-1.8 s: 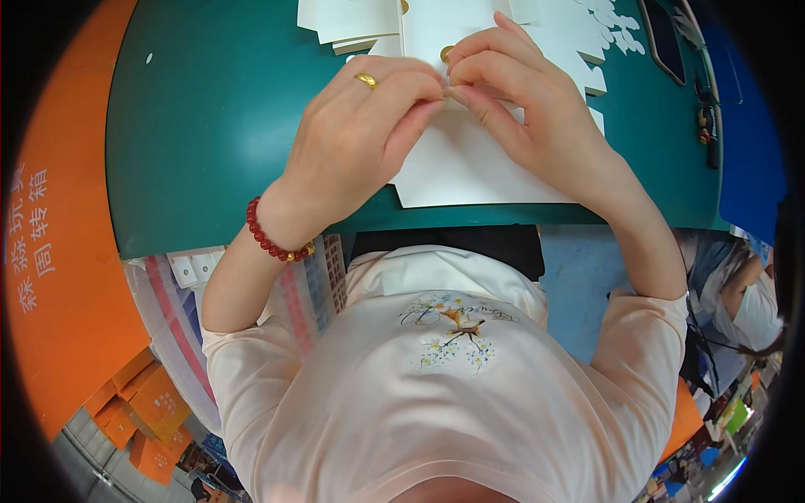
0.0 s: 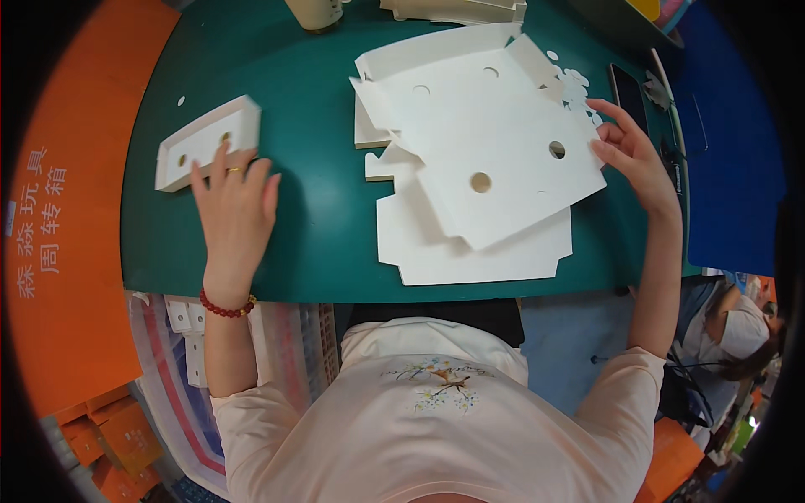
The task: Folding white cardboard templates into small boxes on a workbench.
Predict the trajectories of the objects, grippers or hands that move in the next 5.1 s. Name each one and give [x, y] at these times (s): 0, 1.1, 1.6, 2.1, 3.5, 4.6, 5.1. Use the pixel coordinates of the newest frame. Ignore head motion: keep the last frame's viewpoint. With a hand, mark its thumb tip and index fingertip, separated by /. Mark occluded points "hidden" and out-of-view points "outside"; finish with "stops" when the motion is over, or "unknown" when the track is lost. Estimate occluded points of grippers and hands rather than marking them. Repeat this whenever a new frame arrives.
white cardboard box with two holes: [209, 142] [186, 155] stops
white cardboard box template with holes: [478, 136] [431, 156] [449, 145] [449, 144] [458, 162] [445, 161] [441, 167]
left hand: [273, 177]/[270, 158] [496, 253]/[509, 234] [507, 295]/[503, 244] [443, 171]/[456, 157] [403, 209]/[417, 195] [405, 201]/[421, 188] [404, 210]/[418, 196]
right hand: [590, 138]/[586, 100] [449, 188]/[465, 80] [468, 175]/[462, 77] [472, 162]/[477, 89] [491, 128]/[480, 85] [461, 189]/[453, 144] [455, 195]/[450, 161]

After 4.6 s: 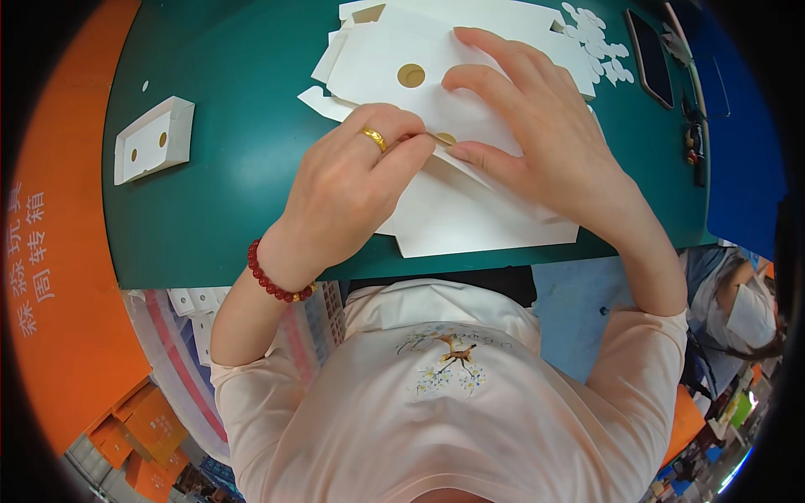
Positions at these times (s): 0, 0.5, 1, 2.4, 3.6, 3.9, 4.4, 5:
white cardboard box template with holes: [447, 107] [442, 114] [444, 115] [431, 123] [461, 102] [470, 101] [464, 88] [472, 104]
left hand: [400, 157]/[419, 141] [400, 168]/[416, 151] [398, 183]/[413, 163] [398, 183]/[413, 172] [400, 127]/[429, 103] [401, 146]/[427, 109] [377, 25]/[333, 5] [361, 84]/[341, 94]
right hand: [467, 140]/[456, 86] [461, 146]/[453, 107] [477, 151]/[451, 105] [460, 163]/[433, 112] [450, 64]/[460, 25] [500, 62]/[493, 52] [496, 57]/[487, 43] [497, 69]/[470, 41]

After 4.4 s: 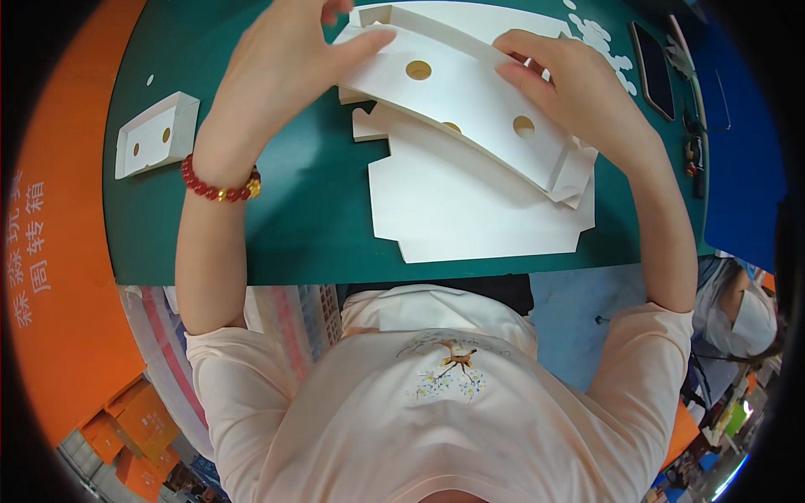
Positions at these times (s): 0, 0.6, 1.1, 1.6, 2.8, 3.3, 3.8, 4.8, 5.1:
white cardboard box template with holes: [470, 98] [477, 114] [491, 132] [486, 99] [473, 81] [468, 77] [466, 74] [463, 59] [475, 112]
left hand: [388, 31]/[345, 9] [369, 89]/[348, 99] [468, 148]/[480, 94] [403, 65]/[399, 52] [399, 186]/[415, 167] [432, 169]/[417, 146] [421, 173]/[419, 158] [421, 154]/[416, 134] [445, 232]/[454, 204]
right hand: [503, 68]/[494, 53] [504, 80]/[478, 51] [505, 83]/[489, 48] [601, 132]/[605, 111] [469, 208]/[474, 186] [480, 174]/[492, 166] [485, 186]/[478, 161] [490, 166]/[521, 155] [484, 237]/[499, 215]

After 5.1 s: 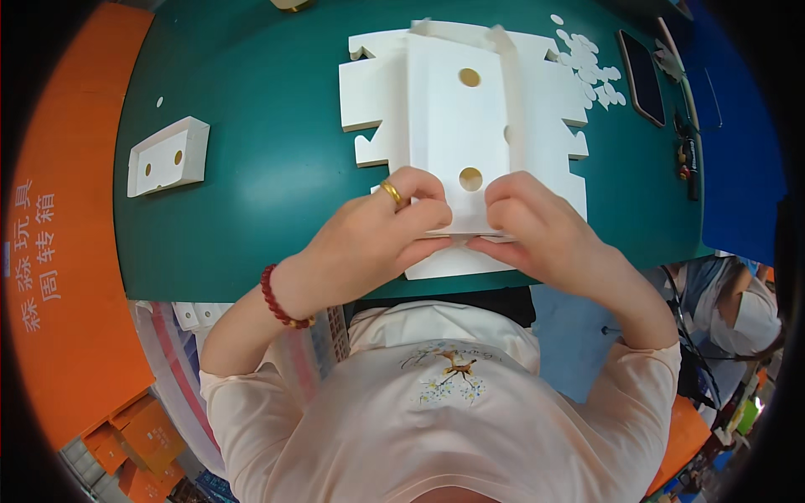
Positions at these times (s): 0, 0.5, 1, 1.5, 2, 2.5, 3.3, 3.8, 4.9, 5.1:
white cardboard box template with holes: [465, 132] [467, 130] [462, 131] [459, 132] [462, 131] [451, 133] [447, 136] [457, 148] [470, 130] [470, 129]
left hand: [442, 246]/[448, 219] [428, 64]/[413, 40] [439, 48]/[417, 45] [446, 44]/[439, 28] [439, 44]/[446, 17] [449, 24]/outside [476, 29]/[478, 24] [414, 73]/[436, 31] [444, 219]/[448, 214] [442, 219]/[448, 217]
right hand: [479, 250]/[492, 227] [486, 75]/[487, 43] [470, 38]/[466, 16] [510, 43]/[501, 35] [493, 28]/[494, 24] [483, 50]/[483, 44] [493, 37]/[498, 46] [547, 106]/[526, 79] [496, 217]/[500, 215] [493, 215]/[499, 214]

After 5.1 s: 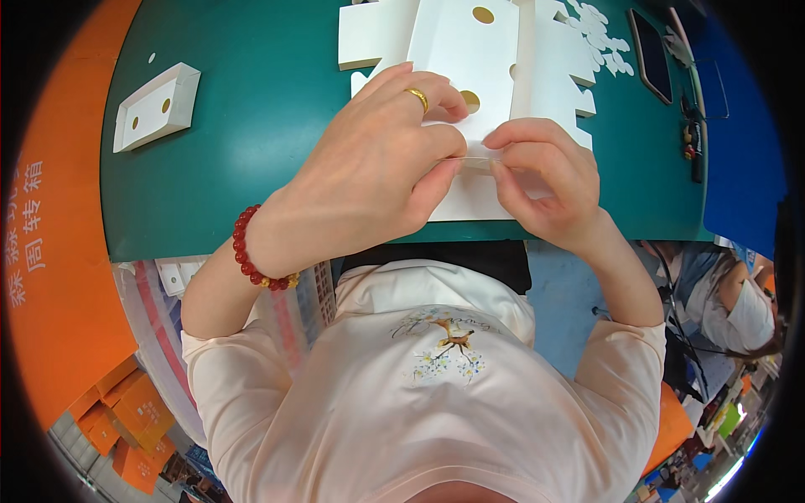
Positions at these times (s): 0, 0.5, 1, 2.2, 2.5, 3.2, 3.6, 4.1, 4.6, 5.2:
left hand: [442, 160]/[449, 157] [446, 150]/[453, 145] [448, 150]/[452, 147] [449, 152]/[452, 149] [450, 153]/[453, 151] [460, 148]/[465, 144] [461, 150]/[471, 147] [458, 146]/[461, 141] [458, 157]/[462, 152] [455, 152]/[461, 150]
right hand: [497, 163]/[504, 159] [499, 169]/[505, 163] [492, 164]/[496, 159] [502, 171]/[509, 165] [496, 168]/[503, 163] [498, 160]/[501, 153] [503, 166]/[503, 153] [506, 166]/[505, 155] [514, 170]/[513, 163] [515, 170]/[521, 159]

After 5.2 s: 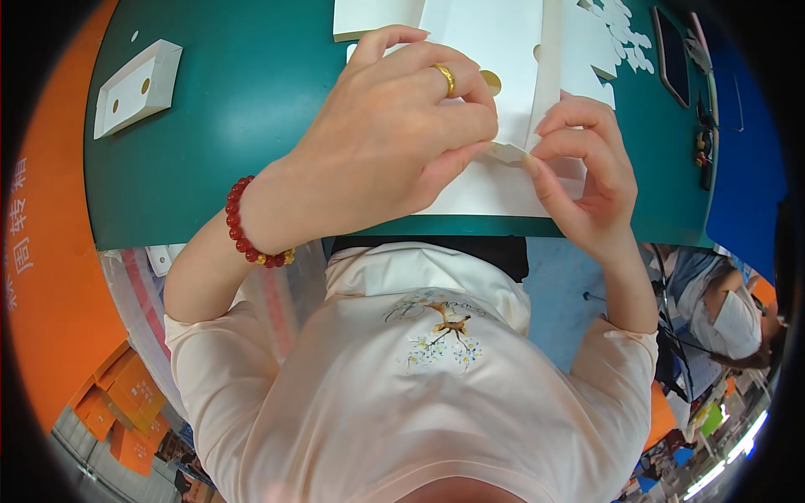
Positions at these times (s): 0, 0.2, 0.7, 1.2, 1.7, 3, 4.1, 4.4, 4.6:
white cardboard box template with holes: [497, 48] [498, 49] [498, 45] [499, 46] [498, 42] [477, 42] stops
left hand: [464, 139]/[472, 139] [463, 140]/[471, 140] [473, 154]/[477, 147] [472, 149]/[474, 141] [479, 141]/[478, 135] [410, 123]/[414, 117] [410, 118]/[424, 119] stops
right hand: [527, 162]/[537, 153] [526, 162]/[536, 156] [524, 158]/[535, 150] [527, 159]/[538, 150] [530, 154]/[539, 145] [483, 128]/[486, 119] [465, 121]/[462, 115] [472, 118]/[475, 114] [470, 117]/[473, 110]

